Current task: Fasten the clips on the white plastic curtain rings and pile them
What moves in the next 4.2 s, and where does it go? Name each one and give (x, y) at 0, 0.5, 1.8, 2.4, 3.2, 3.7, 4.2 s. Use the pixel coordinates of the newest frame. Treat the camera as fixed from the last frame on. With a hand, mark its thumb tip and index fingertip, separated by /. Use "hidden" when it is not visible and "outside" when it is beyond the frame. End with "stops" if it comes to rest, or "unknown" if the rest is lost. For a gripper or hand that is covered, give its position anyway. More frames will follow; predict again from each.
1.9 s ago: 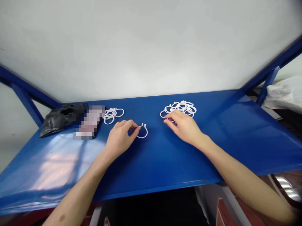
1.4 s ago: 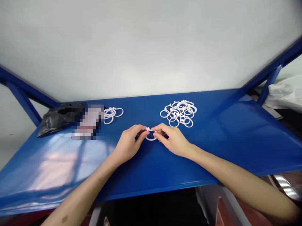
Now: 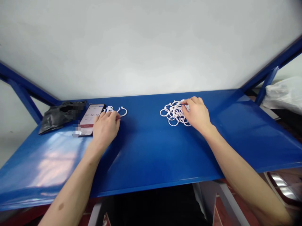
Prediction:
white plastic curtain ring: hidden (133, 116) (150, 126) (148, 128) (151, 132) (162, 121) (192, 108)
white plastic curtain ring: hidden (138, 123) (151, 133) (144, 134) (144, 134) (144, 134) (146, 132)
white plastic curtain ring: hidden (128, 119) hidden (132, 125) stops
left hand: (119, 119)/(120, 119) (133, 121)/(130, 117) (150, 134)/(150, 126) (142, 123)/(146, 129) (146, 130)/(147, 135) (146, 130)/(148, 127) (141, 127)/(142, 128)
right hand: (183, 105)/(182, 105) (159, 126)/(156, 121) (155, 128)/(155, 128) (158, 132)/(153, 131) (156, 131)/(152, 131) (166, 117)/(163, 116) (191, 107)/(190, 107)

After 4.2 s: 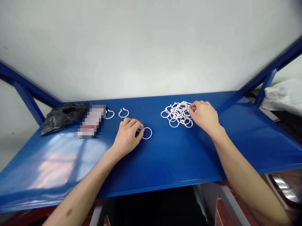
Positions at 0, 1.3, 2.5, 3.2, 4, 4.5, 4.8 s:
white plastic curtain ring: (147, 133) (153, 137) (179, 110) hidden hidden hidden hidden
white plastic curtain ring: (134, 127) (134, 127) (138, 132) (152, 130) (154, 138) (191, 107) (192, 107)
left hand: (142, 128)/(143, 129) (149, 134)/(152, 137) (135, 128)/(134, 129) (145, 132)/(142, 135) (149, 135)/(147, 144) (130, 119)/(129, 112) (128, 118)/(127, 118)
right hand: (192, 109)/(190, 109) (157, 140)/(152, 140) (174, 110)/(170, 107) (156, 132)/(155, 129) (155, 137)/(149, 138) (188, 105)/(188, 104) (192, 106)/(195, 107)

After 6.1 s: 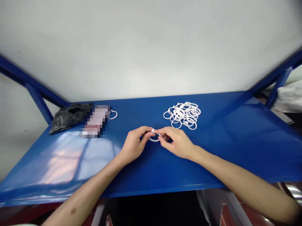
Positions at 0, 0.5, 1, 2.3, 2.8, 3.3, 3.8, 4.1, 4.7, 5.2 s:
white plastic curtain ring: (155, 136) (156, 142) (156, 135) hidden hidden hidden hidden hidden hidden hidden
white plastic curtain ring: (113, 115) (113, 115) (113, 115) (140, 123) (154, 132) (154, 135) (155, 138) (167, 126) (187, 110) hidden
left hand: (152, 132)/(154, 133) (153, 139)/(154, 143) (152, 132)/(154, 132) (141, 128)/(140, 125) (153, 138)/(154, 138) (151, 131)/(151, 133) (149, 136)/(152, 140) (151, 131)/(152, 130) (144, 127)/(144, 126) (143, 128)/(141, 121)
right hand: (159, 138)/(155, 135) (159, 142)/(158, 145) (159, 132)/(159, 133) (159, 135)/(156, 130) (158, 137)/(155, 134) (156, 140)/(155, 136) (158, 139)/(154, 141) (169, 123)/(164, 124) (186, 110)/(182, 111) (155, 152)/(152, 137)

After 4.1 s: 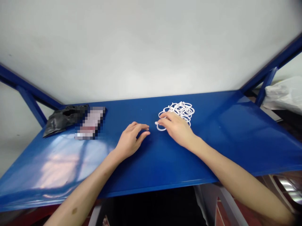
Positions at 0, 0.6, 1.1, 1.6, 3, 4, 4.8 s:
white plastic curtain ring: (161, 126) (181, 110) hidden hidden hidden hidden hidden
left hand: (147, 131)/(148, 130) (140, 127)/(140, 126) (139, 128)/(138, 122) stops
right hand: (164, 123)/(159, 123) (180, 110)/(177, 111) (151, 151)/(148, 137) (151, 151)/(148, 139) (152, 150)/(148, 139) (152, 150)/(148, 139) (171, 125)/(170, 126)

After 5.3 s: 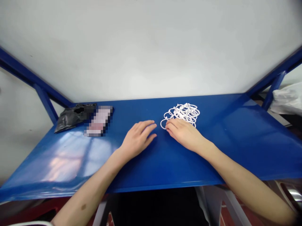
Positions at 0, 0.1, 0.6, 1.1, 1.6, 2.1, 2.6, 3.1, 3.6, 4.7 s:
white plastic curtain ring: (166, 124) (160, 126) (154, 128) (128, 115) stops
white plastic curtain ring: hidden hidden (168, 115) (170, 116) (155, 132) (128, 115) stops
white plastic curtain ring: hidden hidden hidden hidden hidden hidden (163, 122) (158, 135) (152, 137) (156, 133)
left hand: (153, 133)/(155, 127) (158, 138)/(159, 134) (154, 132)/(151, 136) (138, 121)/(140, 118) (154, 136)/(152, 139) (133, 119)/(134, 118) (152, 131)/(155, 126) (152, 138)/(157, 132) (144, 140)/(152, 138) (156, 139)/(152, 144)
right hand: (169, 128)/(167, 129) (166, 132)/(162, 132) (159, 133)/(157, 133) (172, 118)/(171, 119) (159, 135)/(158, 137) (176, 118)/(178, 112) (165, 128)/(166, 128) (157, 143)/(162, 140) (151, 146)/(155, 142) (158, 140)/(159, 142)

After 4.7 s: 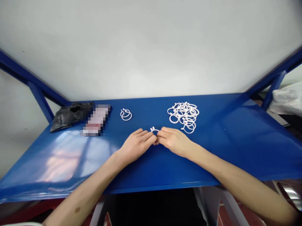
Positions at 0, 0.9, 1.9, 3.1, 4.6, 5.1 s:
white plastic curtain ring: (155, 133) (124, 114) hidden hidden hidden hidden
white plastic curtain ring: hidden (175, 117) (155, 131) (147, 122) hidden hidden
white plastic curtain ring: hidden hidden hidden hidden (173, 120) (157, 129)
left hand: (154, 139)/(151, 144) (132, 120)/(134, 117) (151, 133)/(149, 129) (144, 126)/(147, 128) (134, 119)/(134, 116) (154, 136)/(158, 135)
right hand: (157, 140)/(158, 142) (174, 121)/(173, 122) (160, 135)/(156, 136) (161, 129)/(157, 123) (173, 121)/(170, 122) (162, 133)/(157, 131)

